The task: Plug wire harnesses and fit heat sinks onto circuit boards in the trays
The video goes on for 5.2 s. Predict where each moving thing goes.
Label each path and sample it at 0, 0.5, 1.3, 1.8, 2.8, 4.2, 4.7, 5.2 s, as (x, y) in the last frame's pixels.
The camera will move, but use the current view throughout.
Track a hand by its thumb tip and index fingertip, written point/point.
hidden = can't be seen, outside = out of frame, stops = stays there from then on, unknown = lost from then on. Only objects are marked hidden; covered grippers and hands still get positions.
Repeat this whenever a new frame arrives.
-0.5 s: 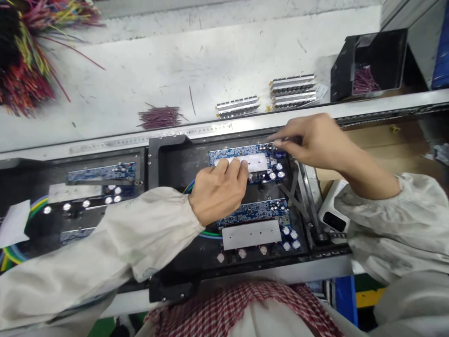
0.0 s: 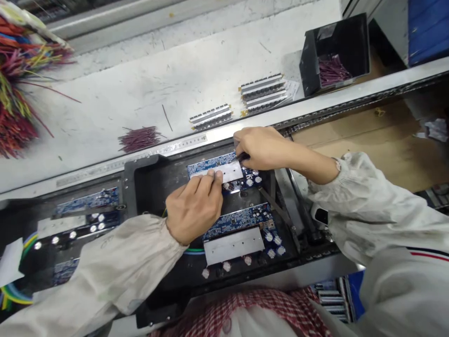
black tweezers: hidden hidden (313, 135) (277, 169) (290, 158) stops
left hand: (219, 188)/(223, 175) (216, 189)/(219, 175) (214, 183)/(218, 184) (217, 181)/(219, 182) stops
right hand: (245, 160)/(241, 157) (240, 175)/(233, 175) (275, 140)/(270, 149) (272, 169)/(272, 167) (271, 157)/(246, 166) unknown

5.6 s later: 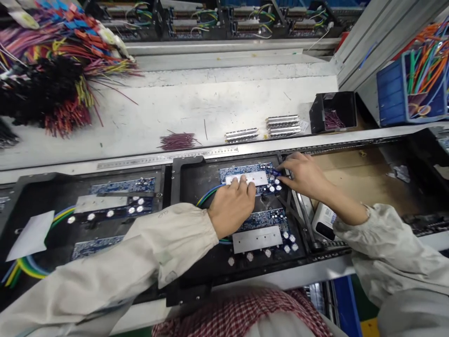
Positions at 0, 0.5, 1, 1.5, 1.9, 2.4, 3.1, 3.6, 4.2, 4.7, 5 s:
left hand: (243, 197)/(252, 184) (241, 201)/(254, 189) (239, 197)/(254, 191) (239, 197)/(256, 195) (238, 197)/(256, 194) (240, 196)/(256, 194) (240, 195)/(252, 193) (240, 194)/(252, 192) (233, 189)/(251, 186) stops
right hand: (278, 176)/(276, 171) (278, 174)/(270, 174) (278, 175)/(268, 170) (278, 174)/(270, 173) (279, 174)/(269, 171) (278, 174)/(269, 170) (278, 173)/(270, 170) (274, 175)/(266, 173) (276, 173)/(267, 171) (275, 175)/(269, 181) (277, 176)/(272, 179)

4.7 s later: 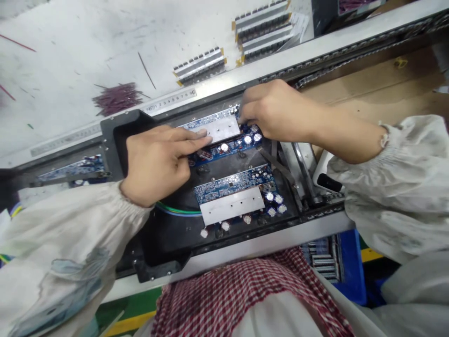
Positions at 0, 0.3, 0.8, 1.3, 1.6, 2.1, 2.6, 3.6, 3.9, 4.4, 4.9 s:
blue circuit board with heat sink: (216, 130) (215, 129) (215, 131) (207, 136) (203, 136) (204, 135) (207, 135) (193, 143) stops
short purple wire: hidden hidden hidden hidden hidden hidden hidden hidden (101, 85) (129, 76) (166, 110)
left hand: (182, 152)/(211, 140) (182, 152)/(212, 140) (179, 150)/(210, 140) (166, 157)/(191, 155) (167, 153)/(190, 156) (171, 154)/(191, 154) (172, 156)/(192, 155) (114, 94)/(110, 86) (101, 81)/(102, 79) (91, 70)/(128, 76) (151, 111)/(163, 115)
right hand: (251, 119)/(246, 131) (253, 120)/(249, 128) (259, 114)/(241, 131) (246, 128)/(225, 133) (227, 139)/(211, 143) (198, 154)/(203, 158) (240, 130)/(214, 138) (284, 168)/(299, 184) (270, 174)/(282, 190) (228, 107)/(245, 118) (175, 121)/(182, 124)

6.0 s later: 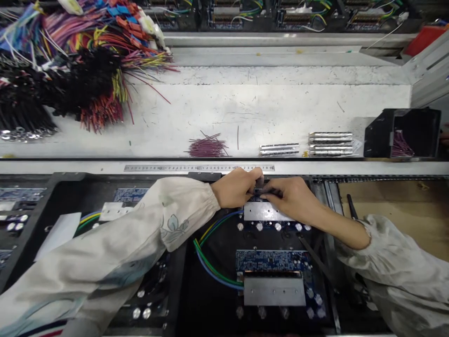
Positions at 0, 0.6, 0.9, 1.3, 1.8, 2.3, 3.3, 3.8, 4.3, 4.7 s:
left hand: (248, 193)/(260, 187) (247, 192)/(252, 191) (245, 192)/(249, 192) (243, 193)/(249, 192) (237, 192)/(248, 190) (245, 218)/(253, 212) (255, 231)/(268, 228) (243, 223)/(264, 222) (252, 222)/(266, 224) (203, 154)/(208, 147)
right hand: (265, 196)/(262, 195) (266, 191)/(259, 195) (267, 191)/(258, 194) (267, 190)/(259, 196) (294, 197)/(269, 193) (316, 223)/(289, 212) (311, 305)/(299, 291) (323, 268)/(319, 264) (278, 214)/(284, 212) (310, 248)/(307, 246)

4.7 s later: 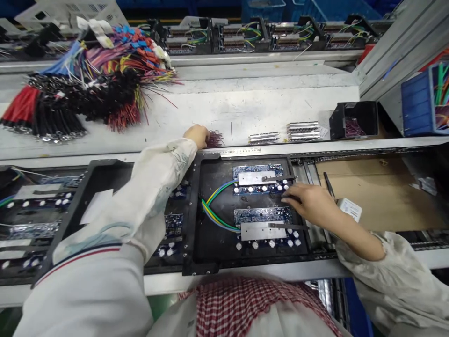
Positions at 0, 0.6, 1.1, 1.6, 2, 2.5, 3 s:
short purple wire: (209, 139) (217, 126) (256, 201) (251, 210) stops
left hand: (204, 143)/(207, 139) (209, 133)/(214, 131) (250, 199)/(252, 199) (246, 212)/(250, 211) (246, 212)/(250, 211) (245, 213)/(251, 209) (245, 211)/(251, 217)
right hand: (286, 198)/(285, 199) (290, 227)/(286, 221) (259, 207)/(256, 206) (257, 211)/(254, 212) (257, 212)/(255, 213) (258, 211)/(256, 212) (260, 213)/(254, 217)

